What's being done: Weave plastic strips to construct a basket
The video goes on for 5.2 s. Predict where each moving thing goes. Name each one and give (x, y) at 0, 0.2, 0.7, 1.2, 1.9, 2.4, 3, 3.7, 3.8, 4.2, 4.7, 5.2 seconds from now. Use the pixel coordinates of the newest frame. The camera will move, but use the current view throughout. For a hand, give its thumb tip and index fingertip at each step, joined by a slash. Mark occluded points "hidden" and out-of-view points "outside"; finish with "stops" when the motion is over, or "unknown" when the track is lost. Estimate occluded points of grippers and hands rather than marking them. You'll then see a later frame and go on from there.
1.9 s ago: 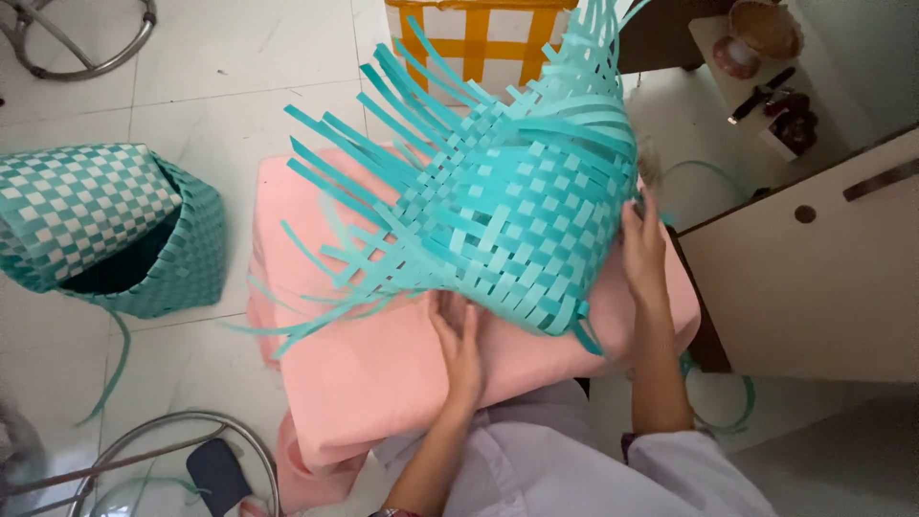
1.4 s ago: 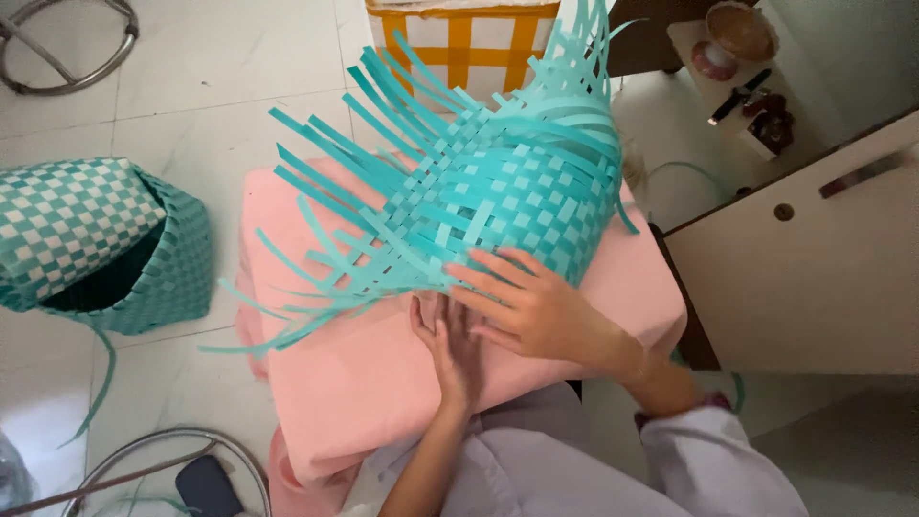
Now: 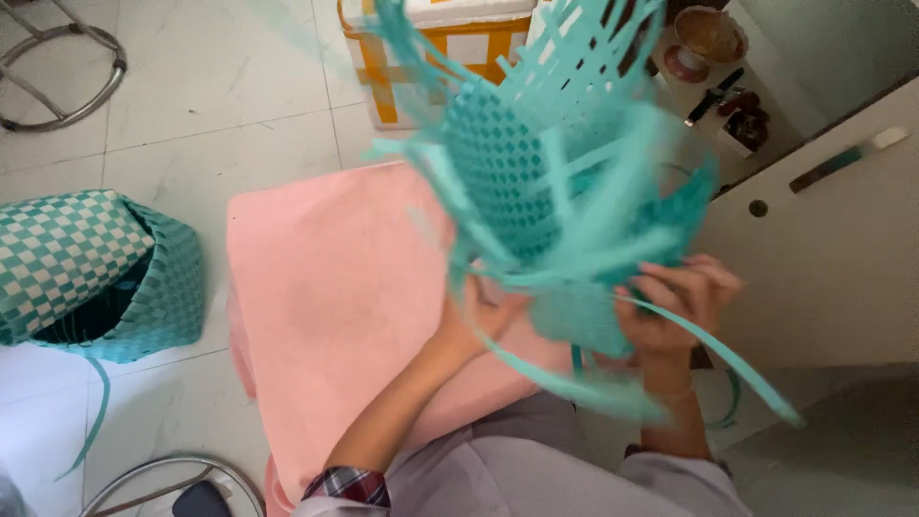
partly woven teal plastic-strip basket: (563, 201) (670, 207) (710, 219) (712, 221) (698, 221) (689, 219) (680, 215) (542, 174) (543, 172) (541, 173) (544, 177) (551, 176)
left hand: (520, 276)/(475, 224) (633, 303)/(605, 213) (652, 276)/(653, 233) (645, 287)/(640, 269) (632, 277)/(641, 260) (637, 291)/(632, 269) (603, 293)/(593, 259) (436, 248)/(451, 226) (436, 258)/(451, 238) (463, 273)/(457, 255) (475, 259)/(477, 250) (483, 248)/(489, 242)
right hand: (616, 297)/(635, 288) (695, 316)/(722, 288) (681, 317)/(764, 288) (705, 299)/(760, 291) (659, 326)/(724, 312) (640, 324)/(696, 314) (635, 292)/(696, 282) (503, 262)/(497, 226) (508, 262)/(502, 226) (509, 261)/(499, 228) (496, 259)/(502, 241) (507, 253)/(515, 241)

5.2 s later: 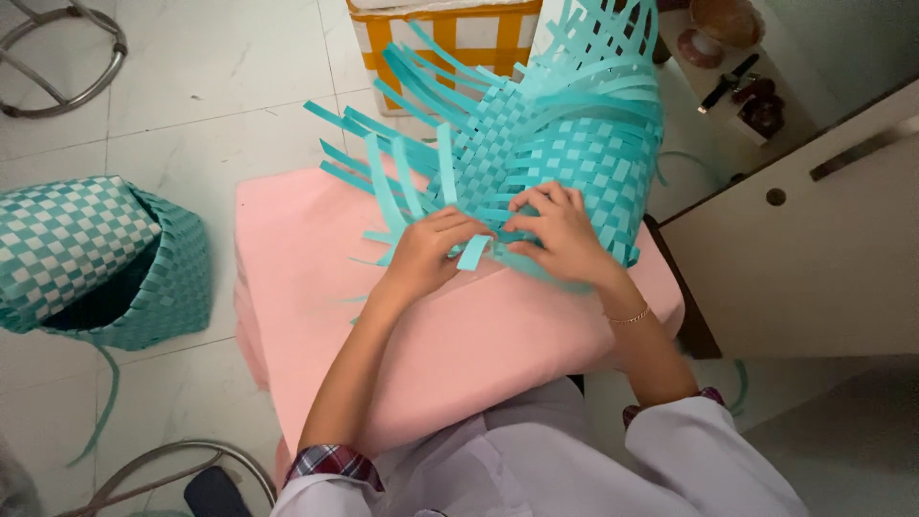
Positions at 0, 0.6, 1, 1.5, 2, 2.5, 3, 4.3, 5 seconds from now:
left hand: (483, 243)/(490, 238) (462, 240)/(457, 234) (424, 241)/(416, 241) (466, 259)/(463, 252) (491, 228)/(490, 220) (500, 245)/(490, 228) (504, 231)/(483, 210) (496, 239)/(497, 237) (508, 227)/(506, 216)
right hand: (508, 248)/(516, 236) (500, 251)/(511, 239) (506, 253)/(513, 241) (506, 245)/(514, 246) (499, 246)/(505, 240) (508, 230)/(506, 230) (518, 233)/(511, 209) (522, 237)/(505, 213) (558, 208)/(538, 189)

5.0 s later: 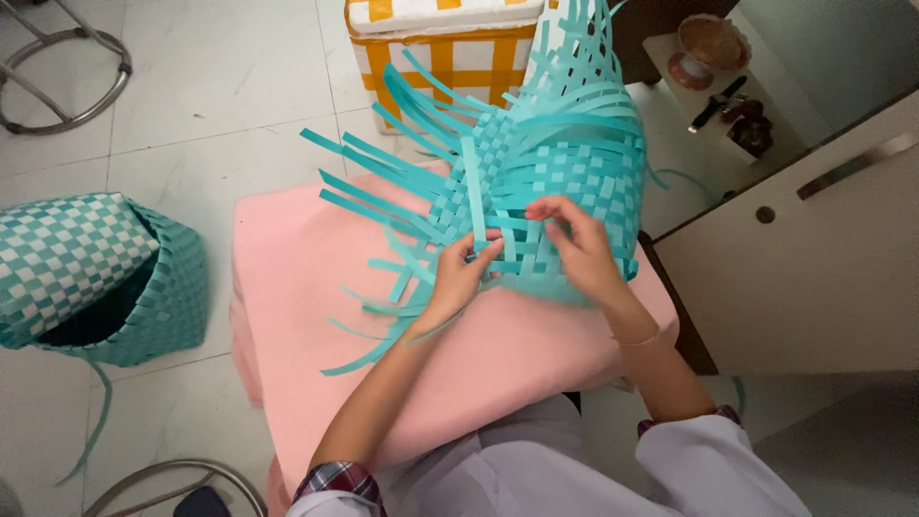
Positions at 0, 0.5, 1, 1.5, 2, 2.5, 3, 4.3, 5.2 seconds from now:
partly woven teal plastic-strip basket: (538, 187) (547, 196) (520, 235) (504, 241) (492, 248) (487, 249) (489, 250) (501, 251) (499, 254)
left hand: (503, 244)/(501, 233) (503, 252)/(507, 242) (452, 245)/(454, 233) (439, 242)/(436, 234) (442, 231)/(433, 229) (434, 227)/(427, 226) (450, 234)/(447, 204) (454, 197)/(447, 191) (459, 198)/(464, 196)
right hand: (551, 226)/(531, 208) (612, 219)/(640, 191) (538, 333)/(587, 294) (535, 234)/(533, 220) (463, 216)/(446, 197) (465, 207)/(436, 190) (461, 216)/(442, 197) (474, 219)/(469, 161) (483, 196)/(467, 161)

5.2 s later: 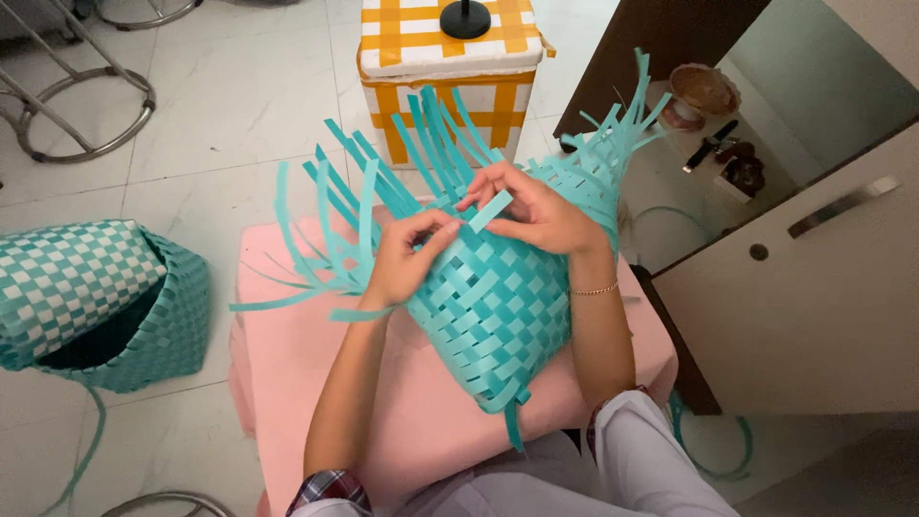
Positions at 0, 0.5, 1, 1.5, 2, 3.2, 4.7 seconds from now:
left hand: (461, 226)/(466, 224) (478, 217)/(466, 231) (467, 215)/(471, 221) (466, 199)/(470, 221) (463, 223)/(472, 204) (473, 235)/(466, 212) (471, 255)/(476, 224)
right hand: (483, 225)/(469, 193) (509, 208)/(492, 158) (495, 221)/(479, 175) (487, 220)/(473, 152) (486, 236)/(472, 165) (483, 245)/(459, 178) (479, 263)/(452, 189)

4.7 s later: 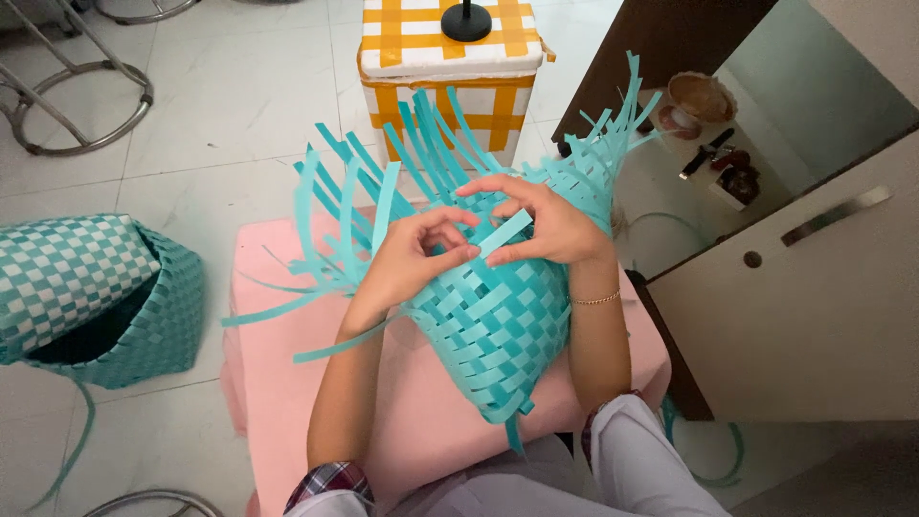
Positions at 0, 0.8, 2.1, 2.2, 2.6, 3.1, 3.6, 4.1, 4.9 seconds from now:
left hand: (475, 255)/(480, 225) (474, 236)/(474, 228) (475, 245)/(477, 241) (469, 240)/(471, 236) (467, 242)/(466, 236) (474, 252)/(476, 243) (458, 267)/(463, 216) (459, 264)/(474, 232) (474, 277)/(447, 281)
right hand: (484, 263)/(458, 189) (502, 249)/(484, 184) (493, 243)/(472, 192) (492, 246)/(470, 189) (469, 266)/(451, 204) (475, 261)/(460, 228) (484, 261)/(472, 232) (473, 260)/(458, 229) (498, 275)/(471, 244)

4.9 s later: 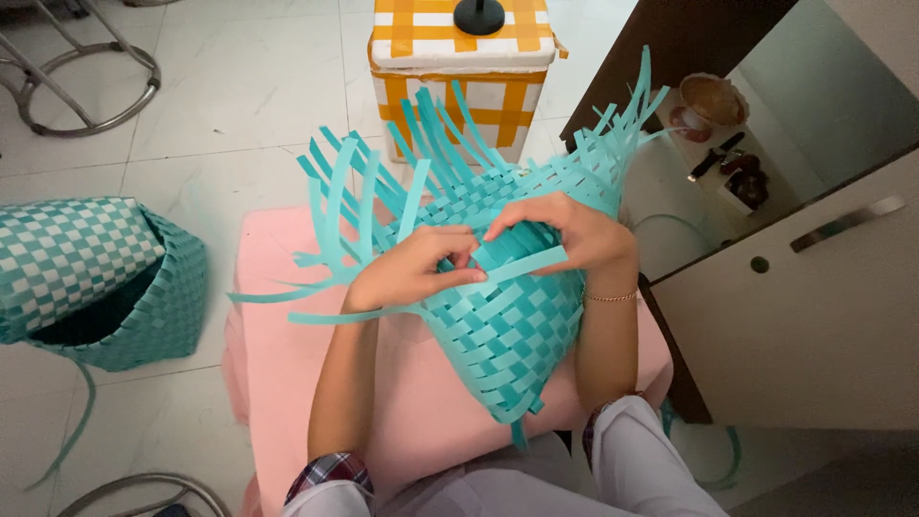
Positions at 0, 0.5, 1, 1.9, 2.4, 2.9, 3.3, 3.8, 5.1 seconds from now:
left hand: (486, 271)/(458, 274) (492, 268)/(463, 270) (496, 260)/(477, 266) (490, 260)/(490, 229) (474, 243)/(484, 218) (482, 274)/(491, 222) (489, 278)/(494, 216) (488, 265)/(483, 255) (503, 251)/(491, 232)
right hand: (511, 270)/(485, 237) (503, 261)/(484, 221) (514, 258)/(506, 216) (497, 274)/(469, 212) (496, 264)/(471, 200) (497, 247)/(479, 192) (499, 247)/(483, 192) (500, 253)/(483, 169) (506, 249)/(492, 215)

